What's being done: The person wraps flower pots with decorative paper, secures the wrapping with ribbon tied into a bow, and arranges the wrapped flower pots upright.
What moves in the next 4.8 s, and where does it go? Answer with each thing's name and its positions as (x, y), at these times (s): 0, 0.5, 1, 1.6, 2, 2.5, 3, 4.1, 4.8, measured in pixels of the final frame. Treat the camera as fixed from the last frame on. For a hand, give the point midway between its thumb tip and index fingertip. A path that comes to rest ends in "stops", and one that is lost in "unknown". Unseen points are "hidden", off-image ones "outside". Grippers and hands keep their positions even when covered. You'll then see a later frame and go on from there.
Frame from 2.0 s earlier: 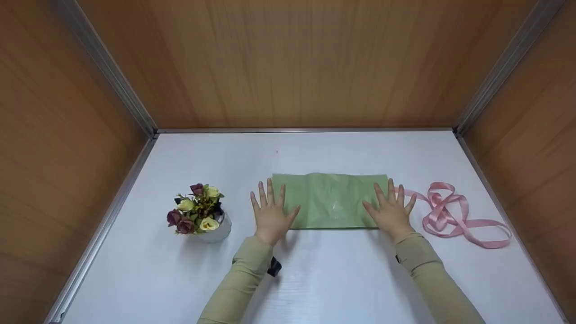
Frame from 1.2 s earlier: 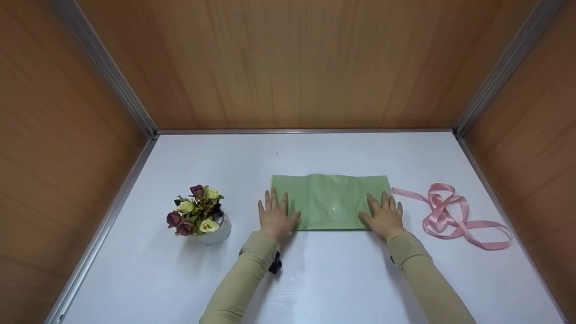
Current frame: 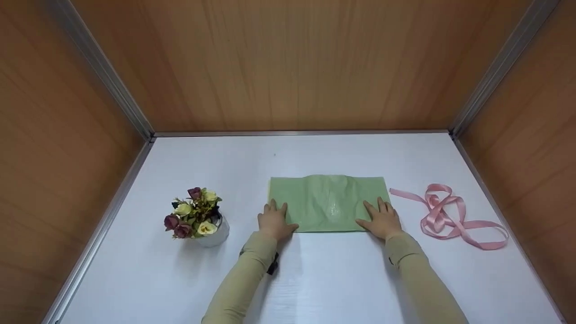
left hand: (288, 214) (288, 214) (284, 212) (276, 208) (275, 204) (292, 209) (306, 223) stops
right hand: (358, 211) (358, 214) (357, 220) (356, 230) (352, 239) (351, 212) (352, 211) (354, 214) (357, 221)

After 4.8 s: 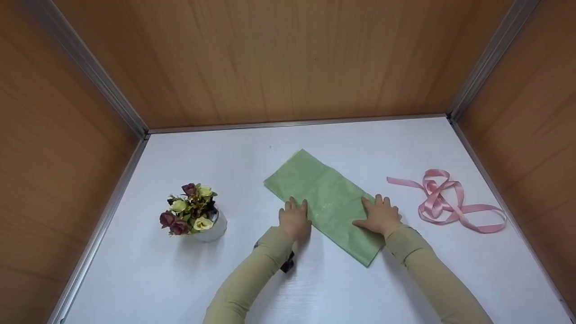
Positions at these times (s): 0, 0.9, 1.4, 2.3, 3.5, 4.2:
green and tan wrapping paper: (328, 202) (330, 207) (331, 208) (330, 207) (355, 210) (364, 214)
left hand: (304, 210) (308, 210) (309, 213) (314, 223) (331, 224) (336, 227)
right hand: (354, 210) (354, 228) (355, 229) (339, 212) (361, 217) (369, 222)

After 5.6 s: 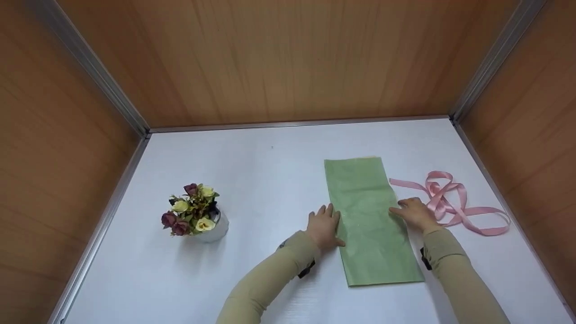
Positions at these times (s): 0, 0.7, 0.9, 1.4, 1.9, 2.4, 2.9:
left hand: (339, 228) (338, 227) (338, 227) (339, 227) (338, 227) (339, 227) (351, 190)
right hand: (391, 206) (391, 205) (392, 209) (393, 211) (391, 209) (390, 202) (375, 181)

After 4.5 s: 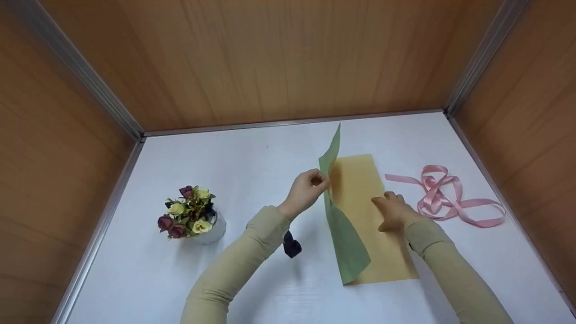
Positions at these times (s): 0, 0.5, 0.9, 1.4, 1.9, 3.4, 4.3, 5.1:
green and tan wrapping paper: (342, 216) (332, 217) stops
left hand: (324, 183) (288, 193) (272, 201) (260, 210) (259, 217) (258, 216) (257, 225) (212, 246)

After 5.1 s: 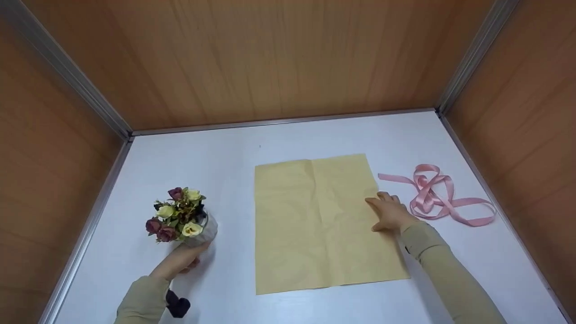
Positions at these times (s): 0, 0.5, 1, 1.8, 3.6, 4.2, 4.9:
white pot of flowers: (184, 219) (184, 218) (184, 219) (184, 219) hidden (221, 203) (264, 191)
left hand: (203, 249) (182, 224) unknown

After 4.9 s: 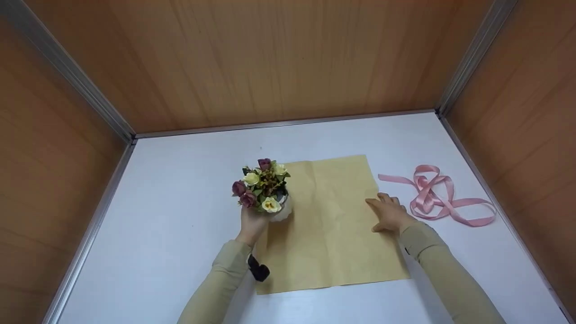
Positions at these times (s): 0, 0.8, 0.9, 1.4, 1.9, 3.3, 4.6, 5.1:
white pot of flowers: (265, 192) (308, 190) (312, 191) (321, 193) stops
left hand: (266, 196) (306, 196) (311, 198) (320, 201) (321, 203) (304, 212) (300, 225) (299, 224)
right hand: (365, 215) (365, 215) (365, 214) (366, 215) (366, 215) (366, 215) (312, 224) (312, 205)

